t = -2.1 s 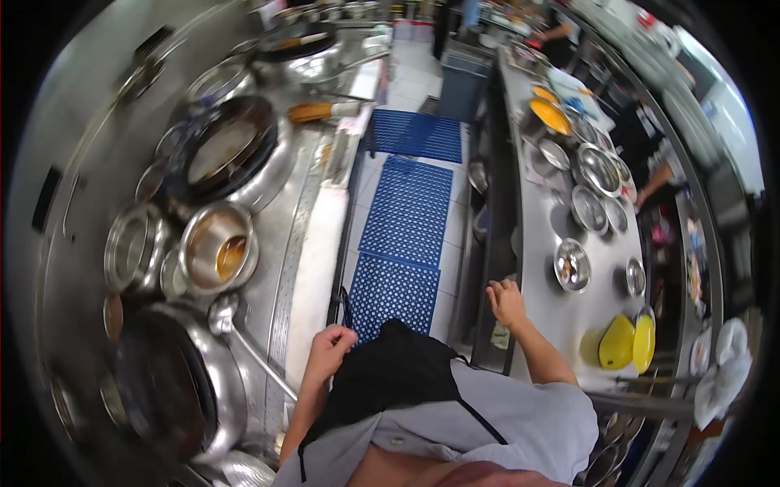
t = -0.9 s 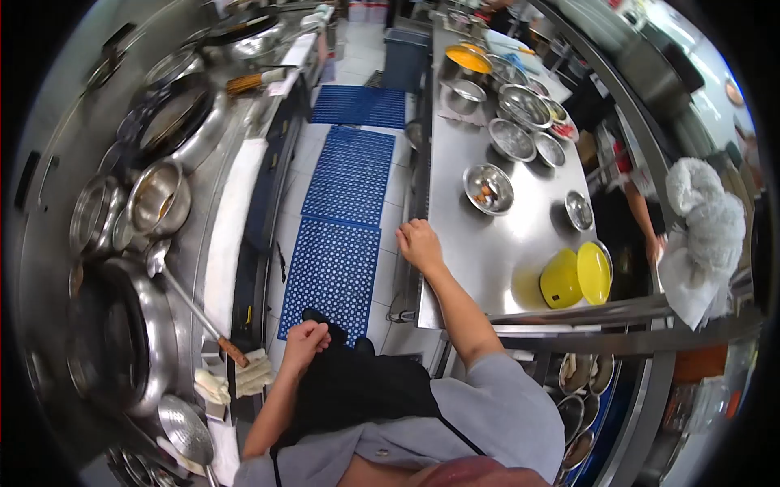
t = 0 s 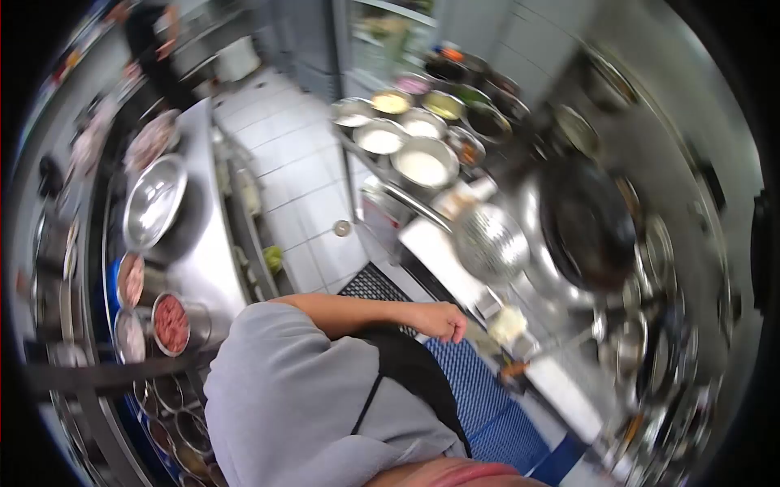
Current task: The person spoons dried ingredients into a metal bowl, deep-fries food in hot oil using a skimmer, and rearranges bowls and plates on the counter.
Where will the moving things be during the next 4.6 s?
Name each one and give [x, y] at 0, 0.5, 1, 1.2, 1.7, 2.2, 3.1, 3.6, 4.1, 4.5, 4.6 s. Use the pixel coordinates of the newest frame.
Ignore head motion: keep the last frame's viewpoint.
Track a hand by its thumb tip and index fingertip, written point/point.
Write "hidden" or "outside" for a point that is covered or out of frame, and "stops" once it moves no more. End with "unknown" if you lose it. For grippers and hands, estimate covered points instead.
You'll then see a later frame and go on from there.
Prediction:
left hand: [449, 334]/[454, 342] [374, 257]/[376, 263] [298, 257]/[324, 249] [246, 258]/[282, 246] [245, 268]/[239, 259] [238, 209]/[243, 211] [273, 102]/[272, 107] [234, 58]/[238, 53] [250, 108]/[249, 115] [231, 107]/[238, 116] [230, 107]/[237, 116]
right hand: [450, 431]/[455, 433] [389, 276]/[387, 277] [298, 292]/[284, 257] [280, 281]/[265, 245] [340, 278]/[345, 269] [310, 226]/[318, 222] [299, 131]/[303, 134] [325, 120]/[330, 122] [271, 76]/[273, 78] [293, 78]/[298, 80] [303, 90]/[307, 92]

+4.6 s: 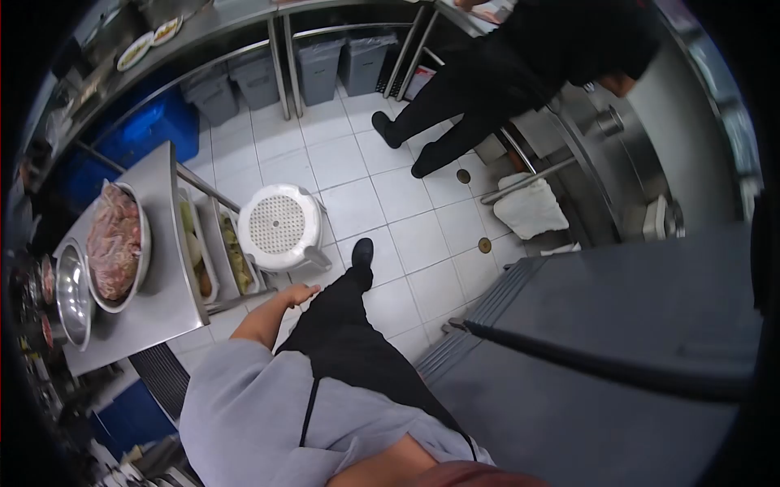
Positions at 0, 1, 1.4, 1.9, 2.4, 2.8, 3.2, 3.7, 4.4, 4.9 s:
left hand: [320, 286]/[311, 296] [423, 247]/[395, 239] [423, 250]/[398, 240] [422, 247]/[398, 239] [424, 249]/[400, 242] [425, 250]/[401, 244] [425, 250]/[400, 245] [422, 247]/[397, 248] [321, 275]/[320, 272] [368, 300]/[362, 295]
right hand: [394, 370]/[397, 370] [467, 239]/[464, 220] [468, 235]/[465, 218] [466, 236]/[466, 222] [468, 236]/[466, 221] [469, 234]/[467, 220] [468, 234]/[466, 220] [462, 228]/[461, 215] [417, 200]/[423, 193] [388, 172]/[393, 169]

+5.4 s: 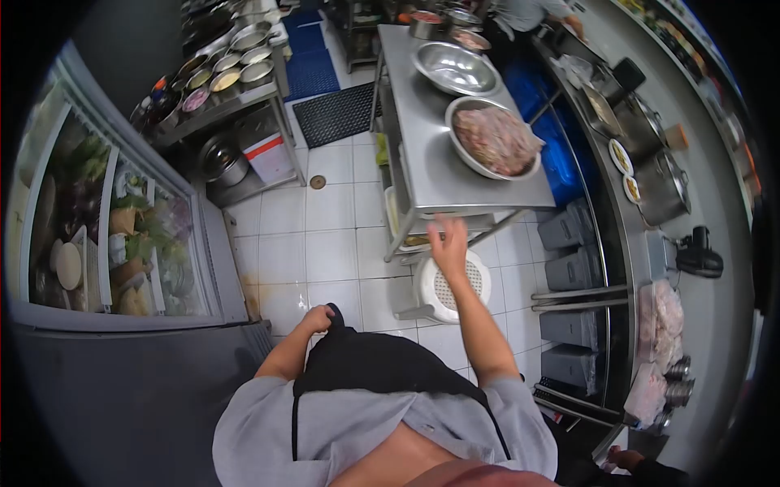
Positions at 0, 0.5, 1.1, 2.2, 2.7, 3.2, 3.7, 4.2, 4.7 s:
left hand: [325, 323]/[331, 316] [278, 286]/[284, 278] [307, 172]/[315, 169] [322, 3]/[330, 4] outside outside outside outside outside
right hand: [429, 227]/[437, 218] [405, 184]/[418, 161] [411, 178]/[417, 159] [382, 56]/[386, 49] [357, 3]/[357, 4] outside outside outside outside

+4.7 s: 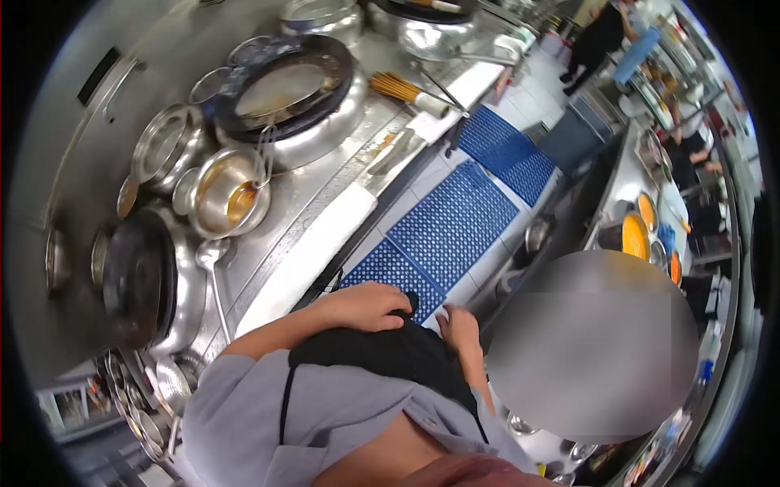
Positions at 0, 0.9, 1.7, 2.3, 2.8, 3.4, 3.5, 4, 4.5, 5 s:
left hand: [399, 325]/[407, 311] [371, 362]/[377, 361] [422, 414]/[419, 416] [410, 351]/[409, 346] [448, 408]/[445, 403] [456, 422]/[443, 419] stops
right hand: [438, 316]/[446, 309] [374, 439]/[372, 439] [407, 455]/[403, 449] [353, 436]/[349, 423] [406, 469]/[409, 450] [426, 479]/[430, 463] stops

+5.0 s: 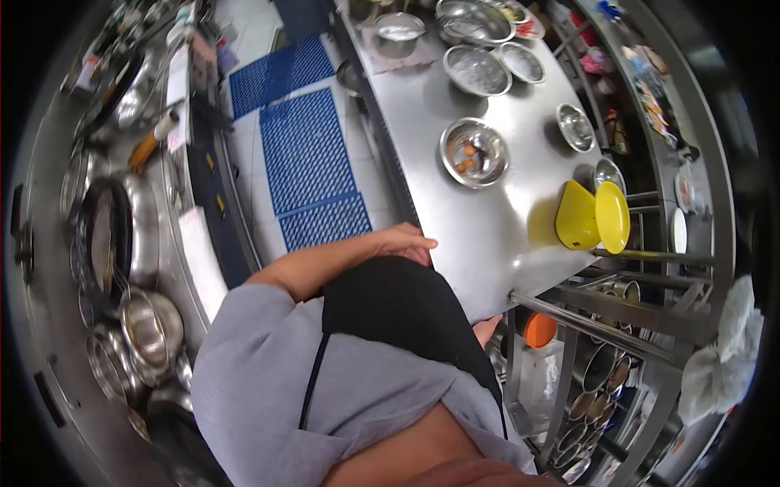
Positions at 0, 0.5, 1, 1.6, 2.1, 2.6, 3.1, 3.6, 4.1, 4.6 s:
round wire mesh skimmer: [102, 247] [102, 247] [102, 247] [102, 247] [101, 250] [81, 215] [89, 244] [79, 281] [67, 279] [73, 248]
left hand: [433, 243]/[425, 253] [392, 307]/[387, 312] [371, 309]/[365, 317] [286, 286]/[292, 282] [240, 317]/[246, 307] [250, 386]/[249, 373] [247, 395]/[244, 380] stops
right hand: [504, 313]/[489, 303] [469, 323]/[461, 340] [424, 328]/[435, 332] [231, 248]/[233, 243] [125, 305]/[118, 285] [114, 247]/[118, 247] [118, 266]/[118, 272] [107, 283]/[108, 279] [99, 289]/[91, 287] [112, 257]/[112, 254]

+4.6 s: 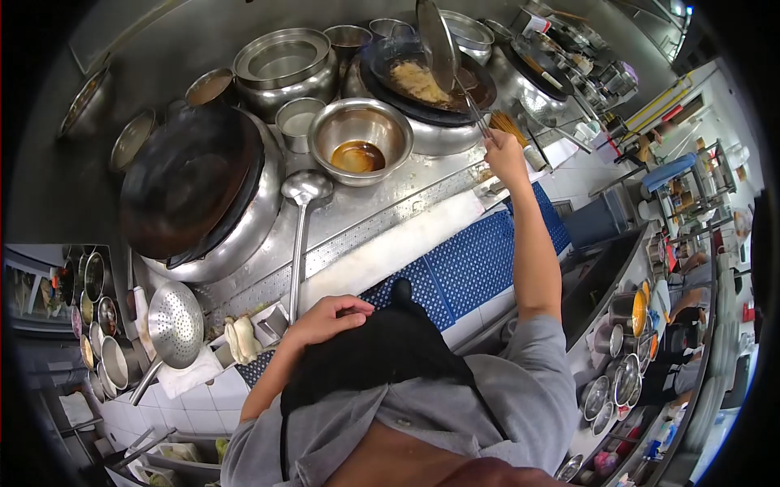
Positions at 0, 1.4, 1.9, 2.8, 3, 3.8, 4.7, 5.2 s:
round wire mesh skimmer: [438, 45] [430, 58] [421, 39] [464, 77] [439, 74] [433, 62] [412, 44] [413, 57]
right hand: [486, 139]/[483, 136] [451, 120]/[447, 121] [470, 129]/[465, 127] [453, 130]/[448, 129] [447, 128]/[440, 127] [470, 134]/[463, 136] [463, 116]/[460, 118] [449, 121]/[452, 121]

